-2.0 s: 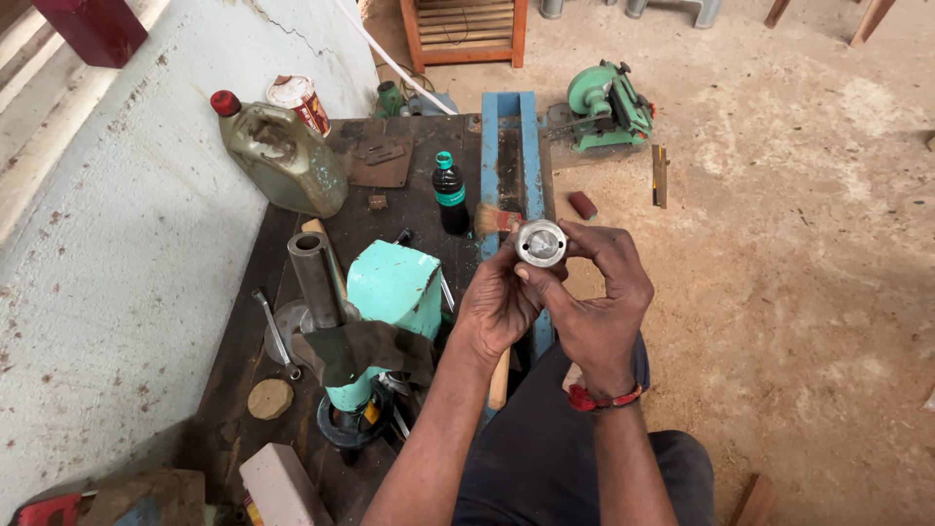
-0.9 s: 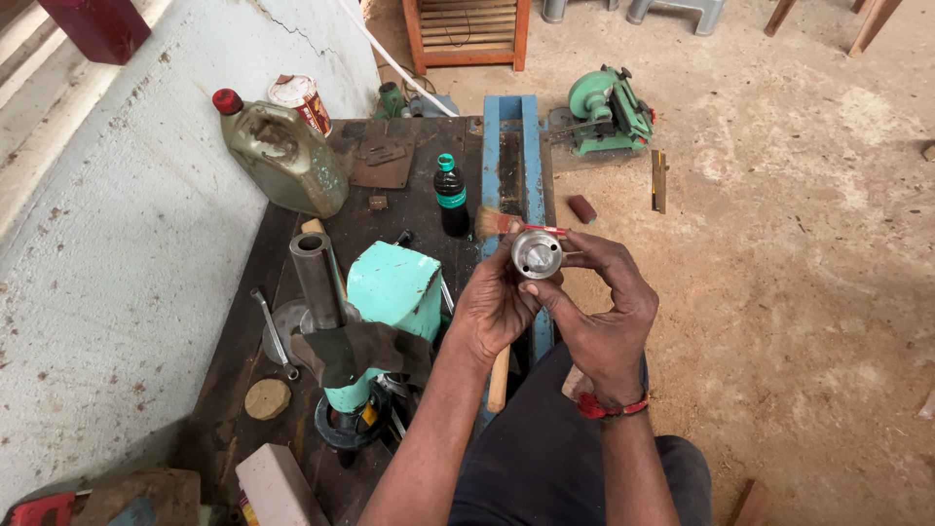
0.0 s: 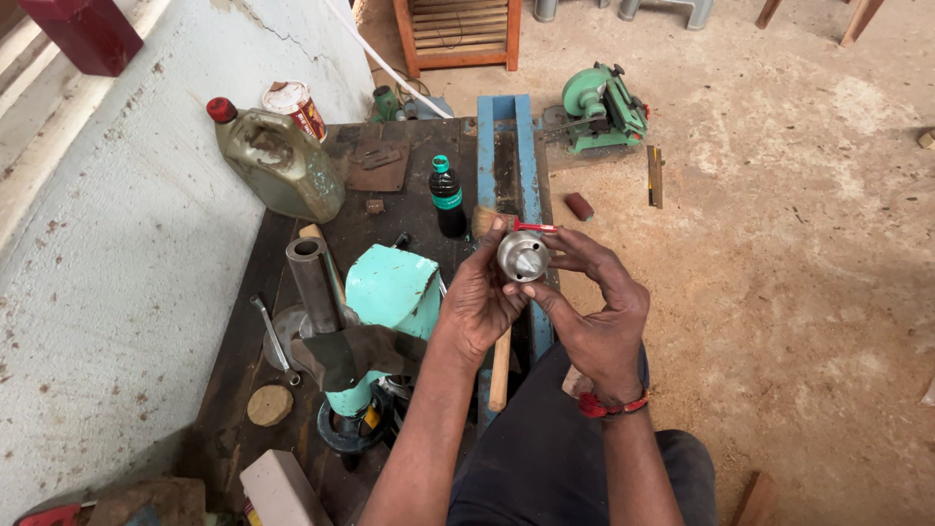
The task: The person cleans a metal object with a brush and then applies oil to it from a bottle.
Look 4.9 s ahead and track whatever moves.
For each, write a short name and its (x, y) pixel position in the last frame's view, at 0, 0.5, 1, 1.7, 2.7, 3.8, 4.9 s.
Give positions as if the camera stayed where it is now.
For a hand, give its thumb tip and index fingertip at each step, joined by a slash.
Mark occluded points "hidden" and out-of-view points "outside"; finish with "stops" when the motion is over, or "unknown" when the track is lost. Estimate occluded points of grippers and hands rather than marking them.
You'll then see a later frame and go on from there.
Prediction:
steel lathe live center with pointed tip: (523, 257) (521, 250) (538, 240) (546, 234) (546, 233) (538, 233) (544, 238)
left hand: (496, 221)/(523, 235) (487, 218)/(506, 230) (525, 231)/(524, 213) (530, 225)/(528, 207) (529, 226)/(530, 205) (521, 222)/(518, 203) (522, 221)/(523, 211)
right hand: (527, 288)/(561, 230) (522, 284)/(552, 222) (562, 277)/(575, 230) (567, 273)/(589, 225) (573, 269)/(587, 225) (608, 278)/(624, 242) (642, 248)/(566, 246)

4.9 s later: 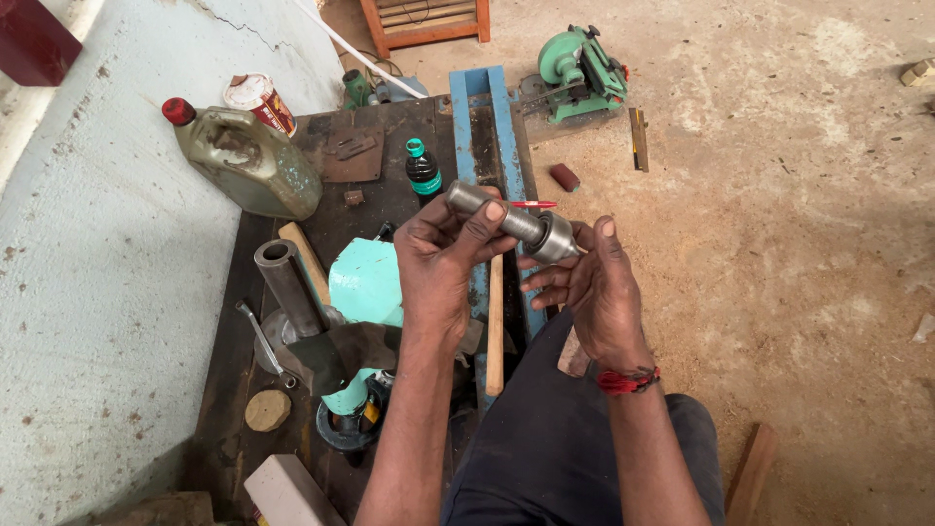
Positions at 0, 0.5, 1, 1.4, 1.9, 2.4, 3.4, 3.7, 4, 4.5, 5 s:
steel lathe live center with pointed tip: (519, 222) (515, 219) (520, 226) (518, 226) (465, 271) (462, 262) (452, 252) (463, 259) (461, 261) (482, 246) (500, 230)
red-handled paintbrush: (526, 203) (526, 203) (526, 203) (526, 203) (526, 203) (526, 203) (526, 203) (526, 203) (526, 203) (483, 172) (502, 198)
left hand: (494, 207)/(495, 195) (492, 208)/(493, 195) (496, 211)/(497, 197) (495, 209)/(496, 200) (436, 233)/(464, 233) (445, 235)/(476, 237) (449, 241)/(447, 242) (471, 261)/(465, 256) (471, 264)/(468, 260) (474, 229)/(478, 243) (494, 234)/(479, 242)
right hand: (619, 226)/(544, 228) (543, 266)/(562, 223) (646, 226)/(545, 245) (640, 225)/(539, 243) (520, 293)/(525, 289) (510, 292)/(507, 283) (544, 268)/(542, 259) (497, 228)/(497, 223) (472, 193)/(473, 180) (509, 210)/(512, 183) (529, 237)/(519, 215)

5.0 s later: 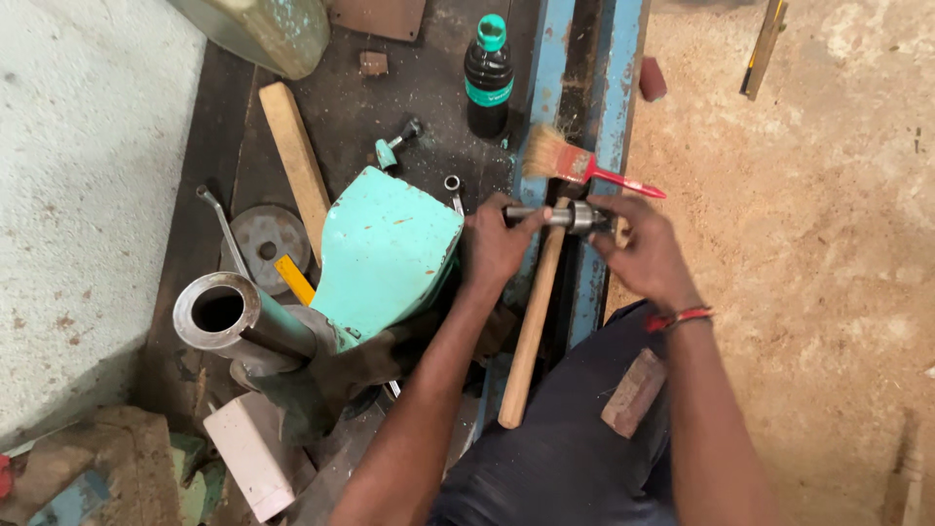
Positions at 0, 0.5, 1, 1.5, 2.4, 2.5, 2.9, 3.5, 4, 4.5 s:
steel lathe live center with pointed tip: (562, 218) (554, 216) (537, 219) stops
dark plastic bottle with green label: (488, 83) (488, 83) (489, 86) (570, 96) (638, 415) (649, 435) (635, 426) (631, 411) (608, 305) (496, 86)
green bottle cap: (491, 29) (491, 29) (491, 39) (666, 20) (754, 421) outside outside outside outside (743, 337)
left hand: (548, 212)/(521, 210) (529, 220)/(494, 199) (524, 216)/(502, 199) (518, 233)/(503, 213) (630, 371)/(605, 300) (636, 381)/(614, 307) (642, 426)/(639, 337) (625, 409)/(632, 313) (626, 305)/(599, 228) (534, 88)/(478, 60)
right hand: (597, 236)/(594, 198) (587, 173)/(596, 137) (474, 108)/(502, 62) (540, 113)/(578, 78) (714, 400)/(743, 354) (719, 403)/(749, 363) (704, 440)/(733, 405) (735, 514)/(728, 408) (907, 393)/outside (711, 326)/(744, 285)

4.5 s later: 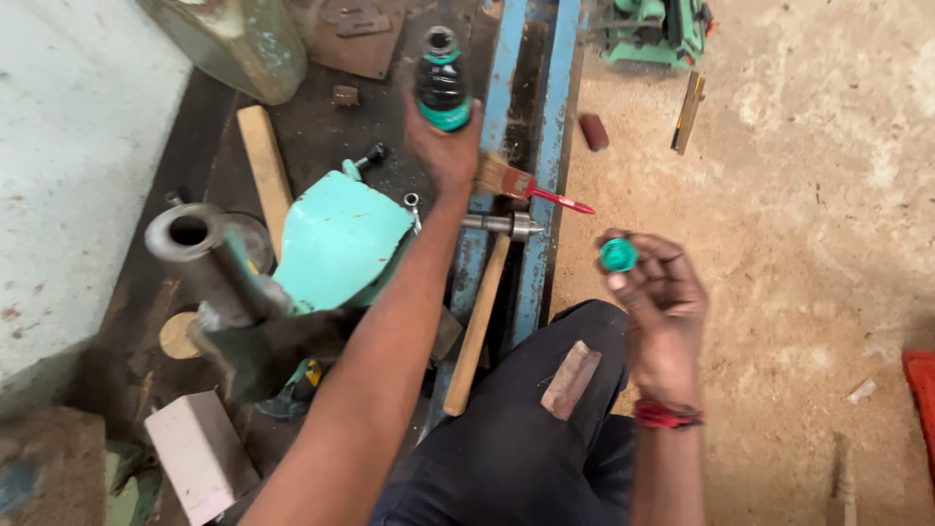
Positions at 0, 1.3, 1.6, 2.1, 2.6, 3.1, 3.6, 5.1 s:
dark plastic bottle with green label: (441, 91) (432, 104) (433, 112) (437, 127) stops
green bottle cap: (618, 256) (597, 253) (602, 261) (598, 294) (570, 317) (560, 358) (545, 354) (537, 345)
left hand: (480, 106)/(434, 81) (470, 121)/(415, 90) (468, 143)/(406, 102) (447, 188)/(394, 153) (536, 289)/(543, 280) (559, 354)/(565, 342) (546, 350)/(553, 338) (535, 338)/(540, 336)
right hand: (614, 276)/(635, 240) (586, 275)/(608, 235) (589, 285)/(614, 242) (583, 316)/(615, 269) (559, 337)/(598, 294) (562, 379)/(582, 343) (543, 377)/(567, 335) (535, 369)/(562, 319)

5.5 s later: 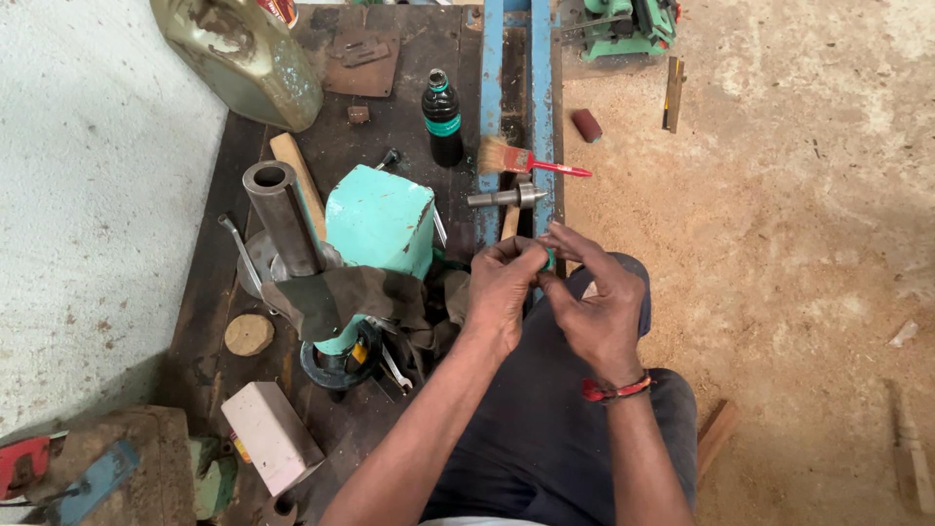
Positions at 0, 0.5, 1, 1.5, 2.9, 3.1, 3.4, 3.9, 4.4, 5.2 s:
dark plastic bottle with green label: (443, 121) (443, 121) (443, 121) (443, 121) (443, 121) (447, 111) (450, 112) (460, 83) (523, 128) (555, 223)
green bottle cap: (548, 259) (550, 255) (545, 257) (545, 265) (613, 236) (610, 235) (605, 240) (617, 239) (634, 150) (578, 198)
left hand: (544, 251)/(543, 256) (547, 249)/(542, 264) (545, 252)/(550, 257) (539, 256)/(529, 267) (481, 100)/(406, 89) (481, 98)/(410, 80) (476, 99)/(430, 75) (485, 69)/(445, 45) (550, 123)/(510, 81) (576, 236)/(545, 184)
right hand: (546, 276)/(558, 223) (548, 276)/(562, 225) (548, 276)/(564, 225) (534, 284)/(542, 244) (606, 244)/(614, 218) (604, 241)/(609, 215) (598, 252)/(605, 219) (611, 252)/(616, 218) (617, 172)/(624, 121) (586, 224)/(578, 179)

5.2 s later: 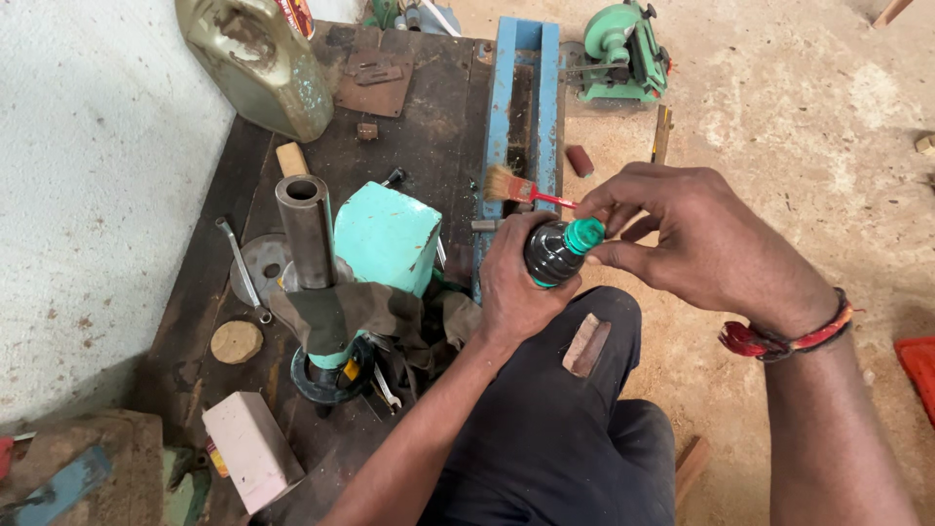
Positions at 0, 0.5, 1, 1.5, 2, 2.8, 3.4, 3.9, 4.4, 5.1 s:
dark plastic bottle with green label: (552, 254) (550, 256) (549, 253) (544, 253) (544, 251) (520, 271) (551, 228) (596, 207) (612, 208) (553, 256)
green bottle cap: (584, 234) (582, 234) (580, 228) (568, 219) (577, 218) hidden hidden (708, 164) (757, 184) hidden
left hand: (576, 269)/(549, 217) (579, 274)/(551, 218) (573, 272)/(550, 212) (569, 288)/(558, 221) (566, 289)/(548, 227) (540, 218)/(533, 229) (484, 212)/(490, 229) (517, 258)/(516, 215) (503, 233)/(517, 210) (589, 291)/(580, 214)
right hand: (592, 260)/(585, 216) (576, 265)/(593, 224) (573, 261)/(574, 216) (564, 239)/(543, 212) (542, 243)/(585, 199) (577, 251)/(552, 251) (586, 241)/(549, 236) (605, 197)/(736, 164) (620, 207)/(781, 174) (571, 273)/(542, 259)

